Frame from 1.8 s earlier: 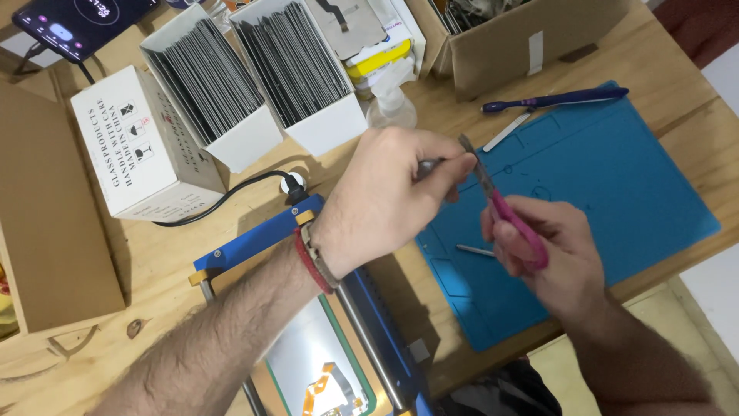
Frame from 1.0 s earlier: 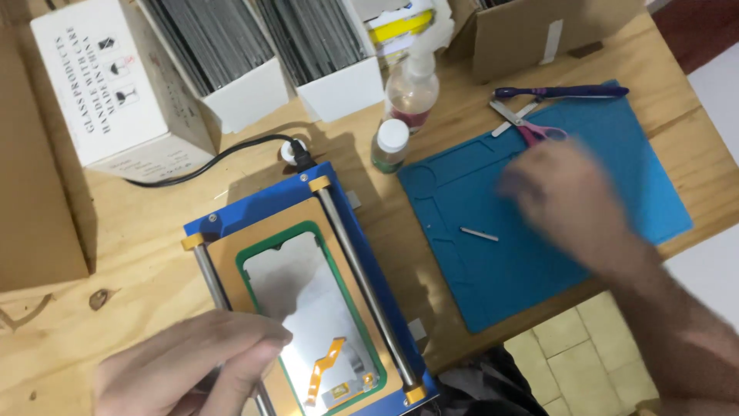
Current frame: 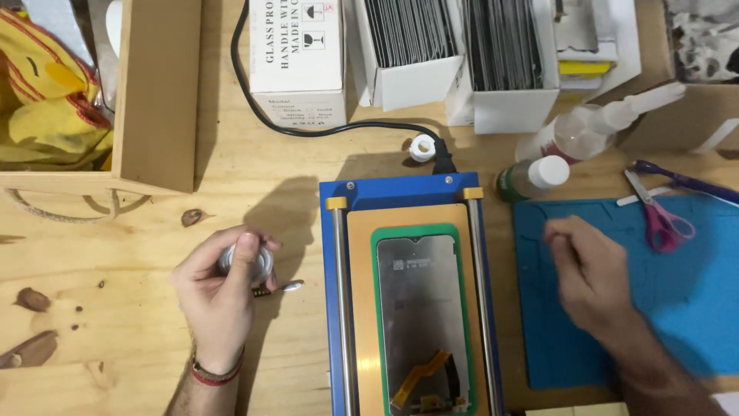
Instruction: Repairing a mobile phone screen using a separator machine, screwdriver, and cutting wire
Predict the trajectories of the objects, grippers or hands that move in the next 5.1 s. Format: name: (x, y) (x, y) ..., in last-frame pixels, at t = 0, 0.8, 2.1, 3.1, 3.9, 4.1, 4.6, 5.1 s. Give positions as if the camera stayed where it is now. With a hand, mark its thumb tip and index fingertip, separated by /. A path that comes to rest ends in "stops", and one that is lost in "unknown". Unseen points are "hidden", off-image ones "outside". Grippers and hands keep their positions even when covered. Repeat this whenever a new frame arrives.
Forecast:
small spool of cutting wire: (246, 263) (258, 255) (263, 253) stops
small metal wire-handle rod: hidden hidden hidden hidden (575, 230) (588, 225) (601, 228) (606, 261)
left hand: (250, 235)/(265, 244) (258, 228)/(272, 241) (264, 227)/(273, 241) stops
right hand: (554, 236)/(543, 243) (526, 278)/(519, 269) (501, 276)/(505, 266) (523, 248)/(537, 247) (564, 243)/(570, 224) (587, 229)/(586, 220) (599, 227)/(591, 225) (611, 260)/(588, 253)

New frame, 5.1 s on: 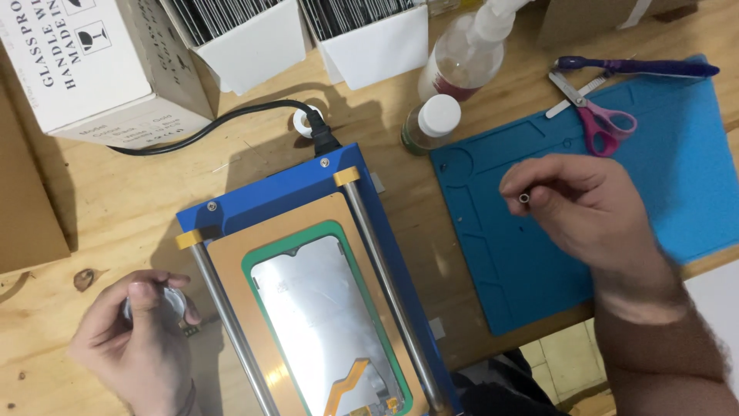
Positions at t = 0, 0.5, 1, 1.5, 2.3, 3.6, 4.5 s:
small spool of cutting wire: (156, 305) (156, 309) outside hidden outside outside outside
left hand: (141, 280)/(168, 284) (143, 282)/(168, 288) outside/(28, 332) unknown
right hand: (530, 195)/(508, 192) (511, 200)/(495, 184) (418, 249)/(415, 221) (212, 220)/(176, 195) (120, 265)/(35, 269) (191, 229)/(175, 241) (183, 326)/(129, 345)

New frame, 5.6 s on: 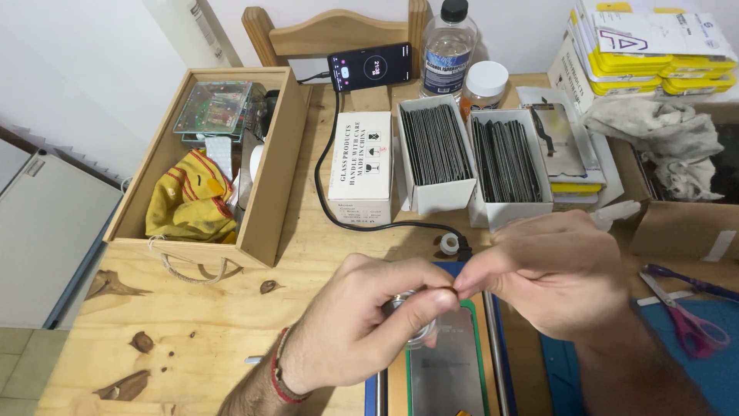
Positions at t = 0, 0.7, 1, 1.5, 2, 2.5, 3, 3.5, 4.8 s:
small spool of cutting wire: (411, 317) (405, 302) (397, 301) (405, 305) (399, 304) (409, 308) (412, 310) (413, 313) hidden
left hand: (449, 297)/(453, 309) (430, 285)/(430, 300) (425, 284)/(419, 297) (432, 294)/(426, 305) (430, 291)/(423, 305) (438, 297)/(432, 308) (441, 300)/(431, 309) (445, 301)/(439, 311) (439, 285)/(429, 283)
right hand: (454, 279)/(461, 286) (451, 270)/(462, 276) (466, 264)/(475, 253) (460, 277)/(463, 268) (481, 262)/(480, 255) (459, 268)/(452, 269) (449, 284)/(456, 279) (462, 261)/(466, 287) (500, 230)/(484, 247)

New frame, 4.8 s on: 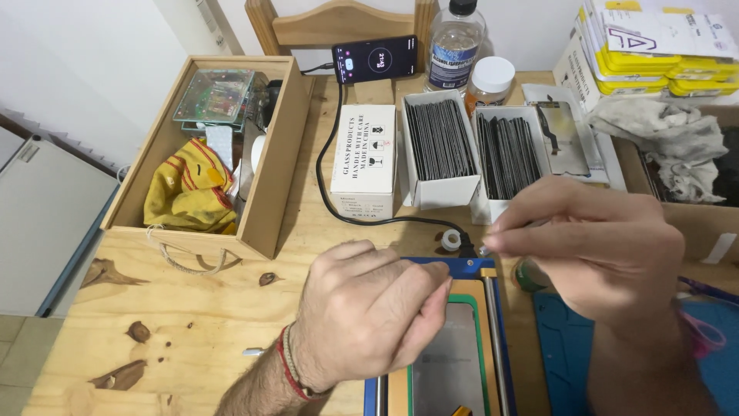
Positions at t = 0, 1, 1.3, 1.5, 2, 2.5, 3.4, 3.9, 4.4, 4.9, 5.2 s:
small spool of cutting wire: hidden hidden (426, 282) (423, 289) (410, 304) (389, 282) (403, 279) (407, 283) (411, 285) stops
small metal wire-handle rod: (486, 250) (469, 266) (473, 269) (472, 266) (465, 280) (440, 247) (439, 253) (441, 262) (432, 271) (424, 280) (425, 280)
left hand: (447, 280)/(437, 279) (456, 279)/(445, 274) (473, 291)/(456, 226) (474, 285)/(458, 242) (464, 292)/(467, 271) (450, 270)/(444, 257) (447, 260)/(437, 255) (448, 266)/(439, 259) (444, 285)/(423, 280) (437, 283)/(418, 281) (430, 284)/(413, 283)
right hand: (510, 227)/(493, 243) (496, 254)/(485, 261) (478, 267)/(487, 246) (477, 278)/(485, 245) (472, 291)/(473, 248) (703, 287)/(658, 273) (584, 327)/(579, 312) (485, 302)/(476, 281) (439, 283)/(432, 274) (446, 277)/(432, 271) (437, 276)/(434, 269)

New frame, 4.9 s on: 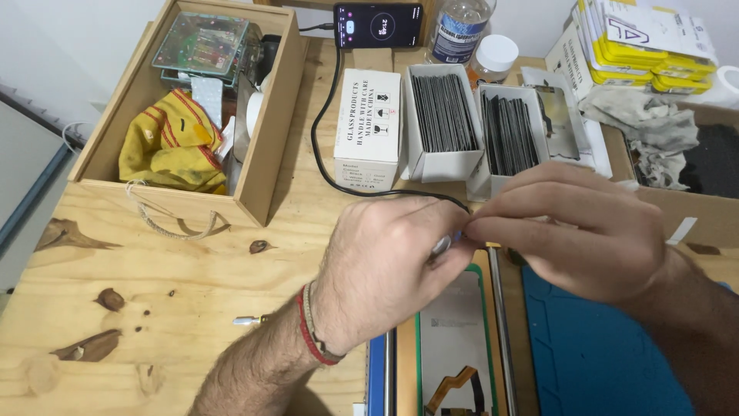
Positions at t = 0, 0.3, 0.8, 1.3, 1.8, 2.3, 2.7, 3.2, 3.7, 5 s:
small spool of cutting wire: (441, 245) (440, 245) (438, 247) (436, 241) (441, 241) (438, 236) (430, 236) (431, 247) (442, 253) (450, 264)
small metal wire-handle rod: (457, 235) (456, 235) (460, 230) (464, 225) (469, 219) (481, 218) (491, 217) (493, 231) (494, 247) (511, 259)
left hand: (465, 240)/(446, 238) (454, 242)/(438, 241) (459, 245)/(455, 235) (471, 240)/(458, 247) (489, 242)/(471, 213) (488, 222)/(478, 222) (483, 223)/(473, 223) (488, 232)/(475, 229) (497, 248)/(486, 248) (498, 258)/(494, 256)
right hand: (490, 228)/(470, 224) (475, 230)/(472, 222) (491, 241)/(461, 231) (484, 253)/(467, 232) (489, 245)/(484, 218) (497, 232)/(485, 207) (489, 239)/(508, 192) (495, 243)/(512, 226) (494, 252)/(493, 242) (481, 275)/(508, 252)

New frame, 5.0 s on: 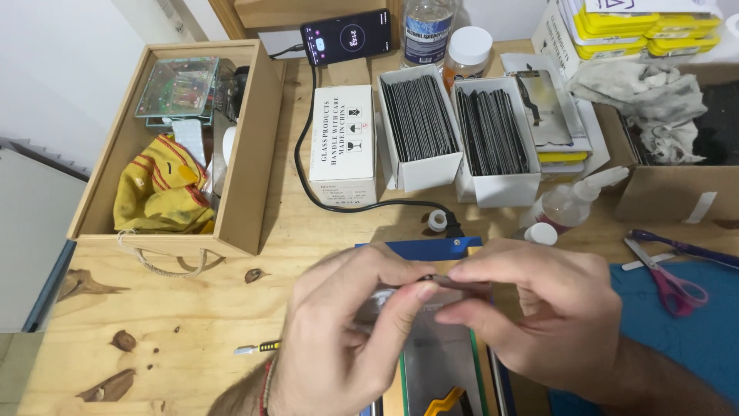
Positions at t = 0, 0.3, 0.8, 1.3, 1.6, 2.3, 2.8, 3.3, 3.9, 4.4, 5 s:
small spool of cutting wire: (381, 299) (387, 299) (376, 278) (371, 270) (372, 262) (373, 261) (399, 385) (397, 389) (401, 385) (394, 383) (399, 389)
small metal wire-handle rod: (456, 283) (443, 282) (435, 260) (444, 258) (435, 259) (437, 258) (458, 377) (456, 376) (457, 377) (469, 381) (466, 399)
left hand: (429, 289)/(429, 285) (436, 288)/(436, 287) (425, 265)/(421, 264) (419, 254)/(416, 257) (420, 249)/(420, 259) (423, 253)/(426, 258) (447, 373)/(444, 379) (445, 375)/(443, 374) (445, 375)/(446, 369) (444, 374)/(445, 370) (450, 387)/(449, 387)
right hand: (436, 298)/(459, 273) (459, 287)/(445, 279) (443, 268)/(438, 263) (420, 265)/(443, 258) (443, 266)/(430, 286) (441, 260)/(442, 294) (464, 381)/(476, 415) (459, 383)/(469, 393) (464, 382)/outside (476, 400)/(458, 396) (470, 388)/outside

